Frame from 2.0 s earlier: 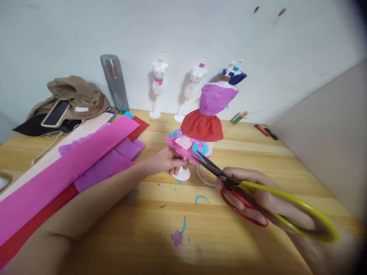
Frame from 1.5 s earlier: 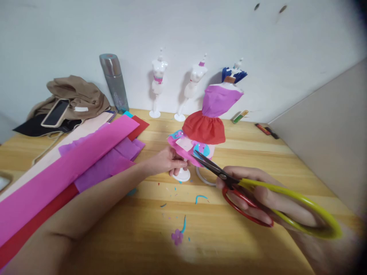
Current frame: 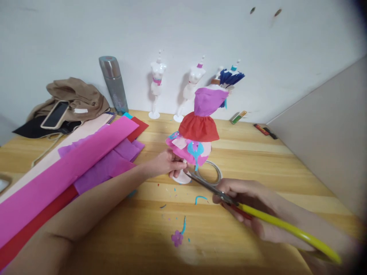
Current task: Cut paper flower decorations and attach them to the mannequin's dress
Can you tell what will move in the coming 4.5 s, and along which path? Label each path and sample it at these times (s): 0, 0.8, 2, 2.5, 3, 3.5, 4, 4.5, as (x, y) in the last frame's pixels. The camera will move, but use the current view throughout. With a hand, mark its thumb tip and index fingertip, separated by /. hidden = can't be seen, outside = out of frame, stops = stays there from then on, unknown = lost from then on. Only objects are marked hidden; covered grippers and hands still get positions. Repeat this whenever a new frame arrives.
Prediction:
scissors with red and yellow handles: (236, 205) hidden (185, 215) (176, 213) (175, 216) (174, 212) stops
mannequin in purple, red and pink paper dress: (199, 128) (190, 124) (165, 117) (164, 115) (164, 116) (165, 117) (167, 118) (170, 118)
left hand: (188, 167)/(184, 172) (187, 160)/(183, 166) (159, 133)/(158, 131) (162, 134)/(160, 133) (162, 140)/(160, 140) (160, 139)/(159, 141) (161, 139)/(162, 142) (163, 141)/(162, 145)

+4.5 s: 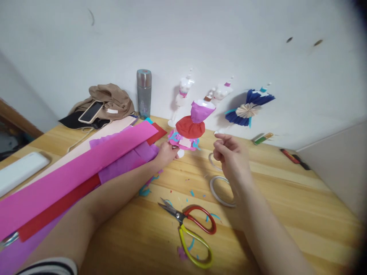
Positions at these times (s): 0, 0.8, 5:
mannequin in purple, red and pink paper dress: (190, 128) (191, 128) (196, 134)
left hand: (179, 148)/(179, 152) (178, 149)/(179, 152) (176, 156)/(176, 156)
right hand: (213, 142)/(217, 137) (214, 140)/(211, 151) (208, 165)/(212, 168)

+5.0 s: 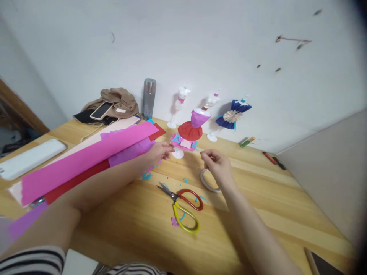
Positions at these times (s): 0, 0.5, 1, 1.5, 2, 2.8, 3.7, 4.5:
left hand: (173, 149)/(173, 149) (182, 146)/(181, 142) (179, 147)/(177, 147) (182, 147)/(179, 147) (183, 149)/(180, 146) (177, 152)/(176, 146) (176, 135)/(179, 136) (172, 132)/(175, 138)
right hand: (198, 153)/(201, 157) (192, 149)/(196, 144) (190, 151)/(196, 140) (189, 150)/(195, 141) (187, 147)/(194, 139) (191, 155)/(195, 139) (187, 136)/(196, 118) (186, 131)/(188, 125)

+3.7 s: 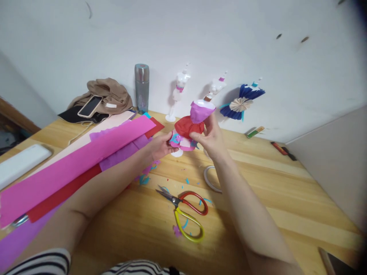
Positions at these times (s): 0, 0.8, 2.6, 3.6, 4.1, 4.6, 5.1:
mannequin in purple, red and pink paper dress: (189, 128) (188, 128) (188, 128) (187, 130) (192, 130) (192, 133) (193, 137)
left hand: (174, 132)/(178, 132) (171, 128)/(174, 134) (172, 139)/(172, 139) (161, 142)/(161, 149) (160, 142)/(161, 148) (132, 108)/(146, 131) (143, 155)/(145, 160)
right hand: (187, 134)/(198, 111) (186, 127)/(188, 119) (210, 130)/(203, 129) (174, 140)/(176, 136) (177, 143)/(178, 139) unknown

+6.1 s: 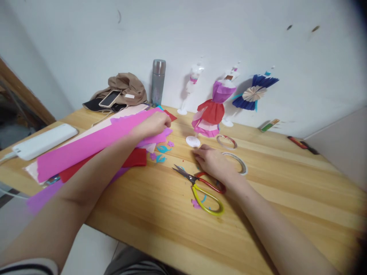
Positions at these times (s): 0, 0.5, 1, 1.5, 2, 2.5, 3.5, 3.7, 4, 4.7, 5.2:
small purple paper flower: (170, 144) (171, 145) (187, 150) (191, 146) (193, 146) (189, 148) (200, 141) (200, 143) (201, 143) (200, 145) (213, 140)
small purple paper flower: (153, 157) (153, 157) (153, 157) (153, 157) (153, 157) (153, 156) (191, 142) (198, 145) (199, 144) (198, 147) (198, 143)
right hand: (197, 156)/(194, 160) (197, 156)/(193, 161) (186, 152)/(186, 152) (188, 150)/(193, 153) (193, 147)/(196, 150) (190, 149)/(194, 153) (200, 142)/(205, 153) (200, 145)/(203, 155) (198, 150)/(199, 156) (201, 144)/(204, 150) (213, 137)/(216, 145)

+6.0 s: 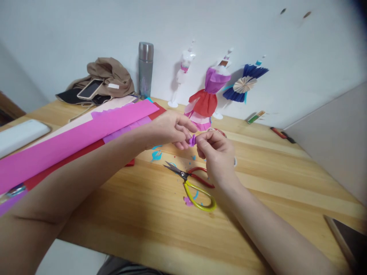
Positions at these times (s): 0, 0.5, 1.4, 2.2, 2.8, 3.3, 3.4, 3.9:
small purple paper flower: (194, 139) (193, 139) (195, 138) (199, 132) (198, 135) stops
small purple paper flower: (192, 141) (192, 139) (193, 140) (199, 133) (197, 136) stops
left hand: (185, 143)/(199, 133) (195, 146)/(200, 130) (187, 137)/(192, 135) (197, 138)/(195, 141) (194, 138)/(192, 142) stops
right hand: (194, 137)/(199, 144) (194, 138)/(196, 144) (194, 137)/(199, 143) (197, 136)/(202, 140) (201, 134)/(204, 143) (203, 136)/(204, 137) (198, 136)/(204, 140) (199, 137)/(202, 142)

